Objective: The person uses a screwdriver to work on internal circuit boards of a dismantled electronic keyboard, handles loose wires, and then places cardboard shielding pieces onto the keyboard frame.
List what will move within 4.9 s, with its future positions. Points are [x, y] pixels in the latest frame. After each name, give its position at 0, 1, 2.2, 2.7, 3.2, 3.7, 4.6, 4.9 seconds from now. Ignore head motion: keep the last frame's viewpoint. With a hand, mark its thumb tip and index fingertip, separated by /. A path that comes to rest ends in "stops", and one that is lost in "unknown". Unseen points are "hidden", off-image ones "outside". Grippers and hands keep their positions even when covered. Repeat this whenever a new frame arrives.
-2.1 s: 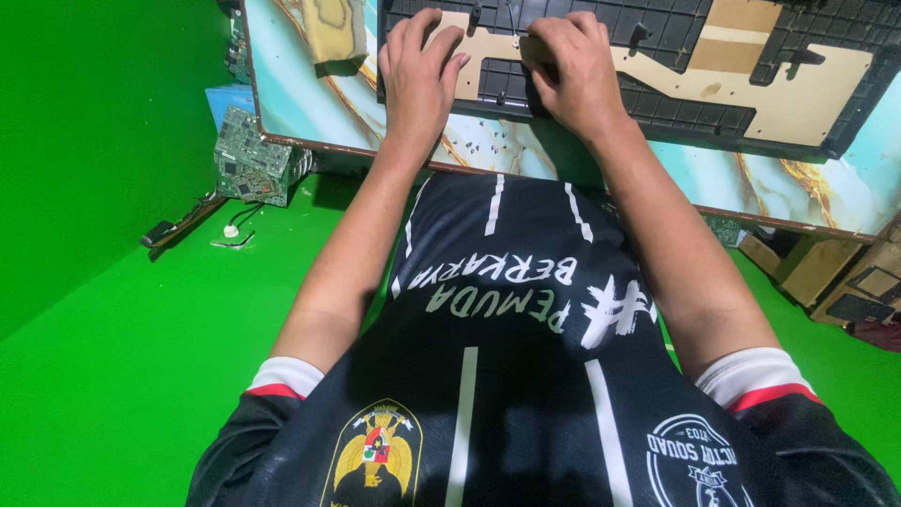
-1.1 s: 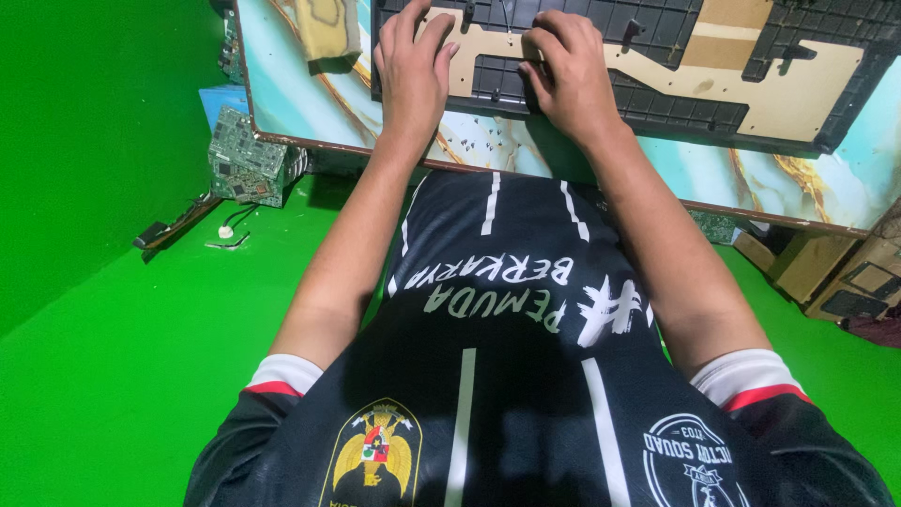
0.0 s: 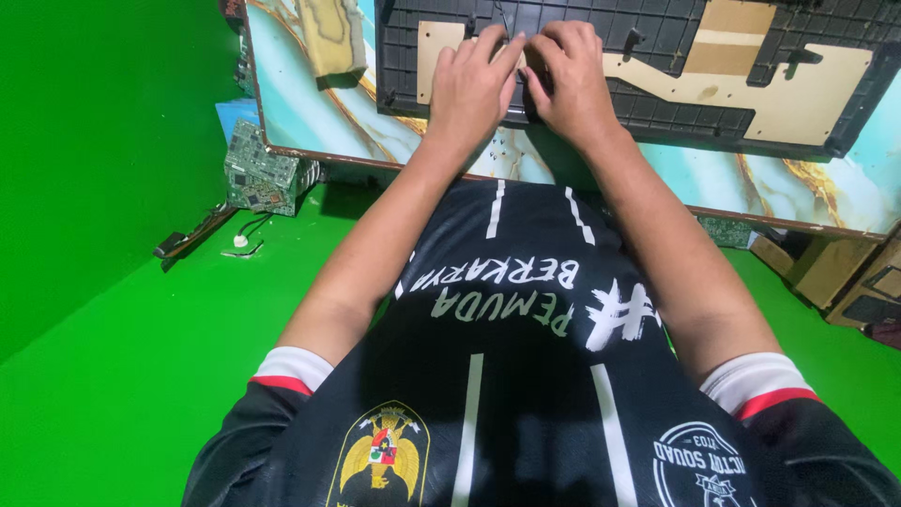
thin black wire: [503, 20] [501, 17] [505, 37] stops
left hand: [511, 72]/[519, 34] [511, 68]/[507, 56] [514, 95]/[501, 79] [508, 75]/[505, 67] [510, 75]/[510, 67] [510, 74]/[508, 63] [507, 67]/[499, 62] [509, 68]/[498, 64]
right hand: [533, 75]/[533, 44] [528, 80]/[530, 54] [529, 92]/[531, 57] [529, 89]/[524, 69] [526, 91]/[519, 60] [534, 91]/[519, 59] [521, 60]/[523, 47] [520, 49]/[527, 43]

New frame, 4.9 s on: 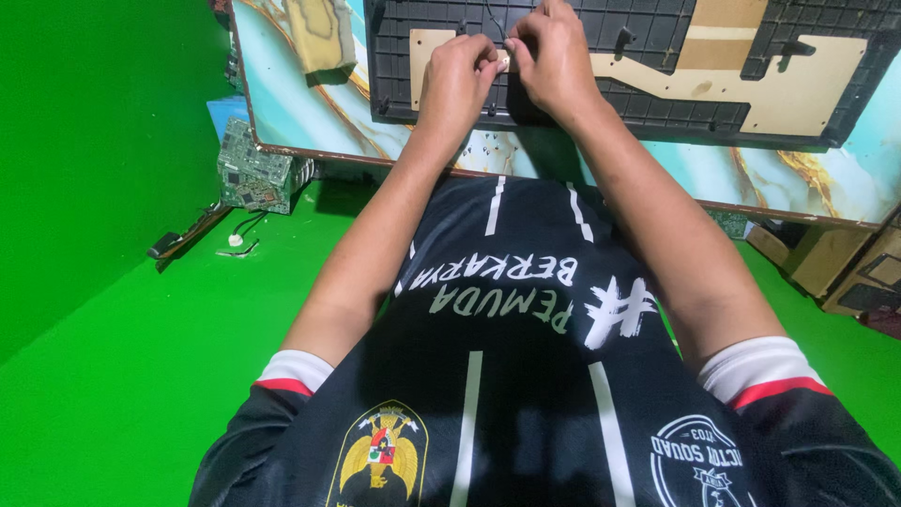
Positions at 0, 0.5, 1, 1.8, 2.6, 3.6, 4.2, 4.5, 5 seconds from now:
left hand: [501, 60]/[490, 57] [501, 61]/[491, 57] [486, 66]/[478, 54] [426, 79]/[405, 49] [432, 60]/[403, 52] [426, 53]/[404, 44] [427, 55]/[407, 46] [425, 54]/[405, 43] [442, 60]/[430, 45]
right hand: [513, 41]/[520, 35] [511, 48]/[521, 42] [518, 66]/[519, 48] [520, 75]/[518, 55] stops

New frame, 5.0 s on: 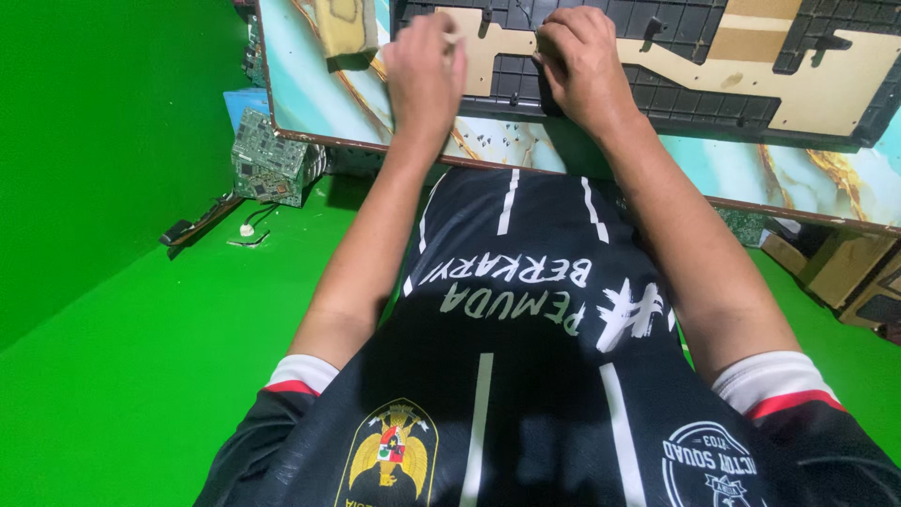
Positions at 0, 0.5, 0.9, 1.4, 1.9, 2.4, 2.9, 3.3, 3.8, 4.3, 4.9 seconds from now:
thin black wire: [529, 16] [525, 17] [519, 11] [520, 2] outside [507, 2] outside outside outside stops
left hand: [467, 46]/[455, 30] [516, 56]/[515, 42] [515, 52]/[511, 47] [515, 53]/[515, 43] [514, 51]/[513, 43] [506, 56]/[507, 50] [496, 63]/[504, 53] [501, 65]/[498, 58] [513, 48]/[514, 39] [516, 47]/[515, 38] [520, 45]/[525, 15]
right hand: [545, 61]/[545, 36] [538, 72]/[542, 32] [530, 31]/[536, 26] [532, 27]/[540, 21] [529, 19]/[535, 7] outside outside outside outside [529, 40]/[540, 32] [530, 39]/[539, 30]

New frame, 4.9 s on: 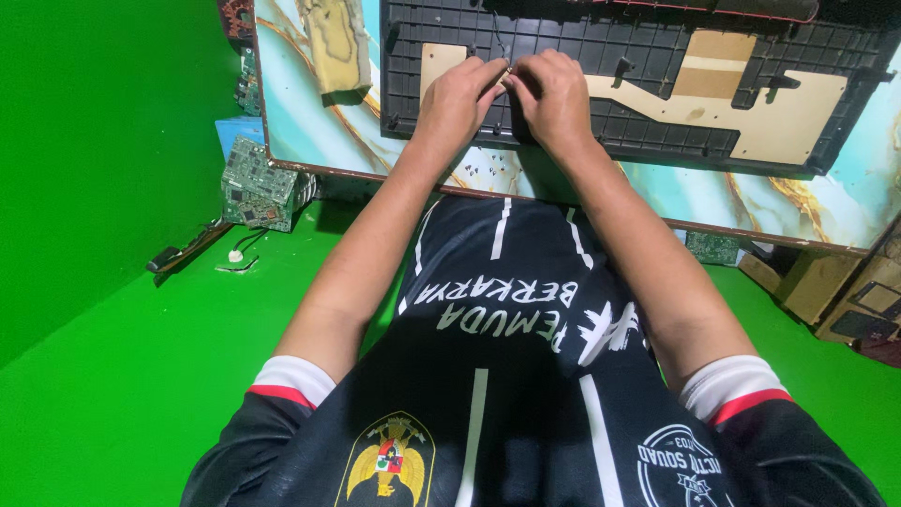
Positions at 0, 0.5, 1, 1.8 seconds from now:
right hand: [511, 81]/[519, 73] [519, 97]/[521, 74] [520, 105]/[516, 83] [527, 97]/[525, 81]

